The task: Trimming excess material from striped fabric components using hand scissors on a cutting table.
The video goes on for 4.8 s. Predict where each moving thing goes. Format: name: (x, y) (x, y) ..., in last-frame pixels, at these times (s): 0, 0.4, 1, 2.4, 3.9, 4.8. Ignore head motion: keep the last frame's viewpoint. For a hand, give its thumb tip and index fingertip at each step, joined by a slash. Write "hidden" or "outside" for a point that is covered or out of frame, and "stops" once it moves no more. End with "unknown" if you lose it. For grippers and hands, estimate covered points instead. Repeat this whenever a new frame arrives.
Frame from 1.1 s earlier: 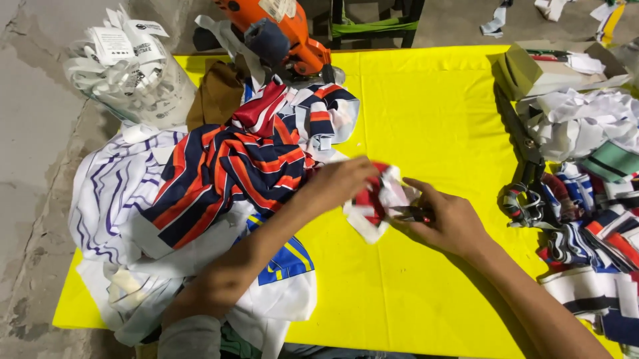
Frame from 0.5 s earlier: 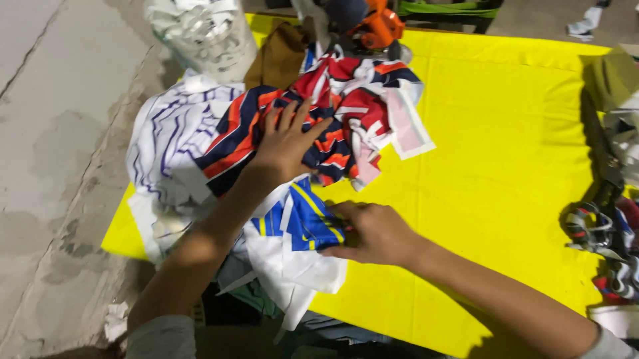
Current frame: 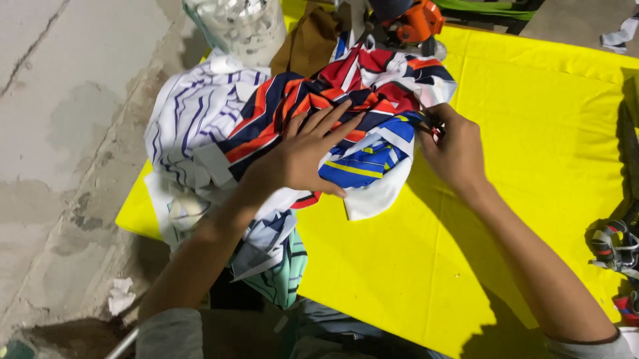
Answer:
black and white striped fabric: (262, 237) (262, 237) (262, 237) (280, 170) (362, 180) (537, 177)
blue fabric with yellow stripes: (371, 160) (339, 138) (359, 136) (369, 151) stops
navy and orange striped fabric: (295, 115) (300, 97) (302, 111) stops
small hand scissors: (429, 125) (332, 207) (339, 165) (388, 119) (411, 139) hidden
white fabric with red-black trim: (295, 202) (295, 202) (271, 164) (215, 208) (261, 166) (284, 168)
left hand: (343, 196)/(360, 116) (284, 115)/(311, 84) (269, 184)/(266, 121) (189, 166)/(205, 170) (220, 140)/(221, 143) (434, 144)/(438, 123)
right hand: (421, 129)/(426, 115) (328, 212)/(322, 192) (343, 176)/(344, 159) (362, 114)/(365, 131) (406, 143)/(404, 147) outside

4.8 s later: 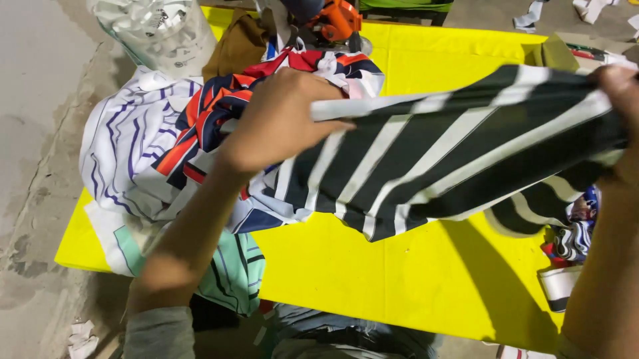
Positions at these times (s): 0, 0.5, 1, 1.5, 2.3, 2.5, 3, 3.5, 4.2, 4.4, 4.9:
black and white striped fabric: (449, 150) (451, 262) (445, 135) (477, 136) (460, 144) (457, 143) (461, 146) (470, 153) (460, 154) stops
small hand scissors: hidden hidden hidden (514, 162) hidden hidden hidden hidden hidden hidden (478, 138)
left hand: (355, 133)/(356, 112) (343, 215)/(350, 227) (405, 182)/(412, 148) (454, 248)/(463, 211) (360, 174)/(362, 153) (345, 179)/(345, 152) (365, 175)/(352, 149) (402, 135)/(392, 112) (421, 116)/(397, 98) (433, 127)/(418, 97) (430, 129)/(416, 102)
right hand: (592, 95)/(588, 86) (570, 193)/(549, 189) (460, 186)/(455, 150) (521, 169)/(520, 150) (464, 204)/(452, 167) (500, 201)/(481, 164) (451, 236)/(430, 201) (426, 247)/(416, 214) (451, 227)/(434, 186) (456, 229)/(443, 197) (491, 105)/(461, 104)

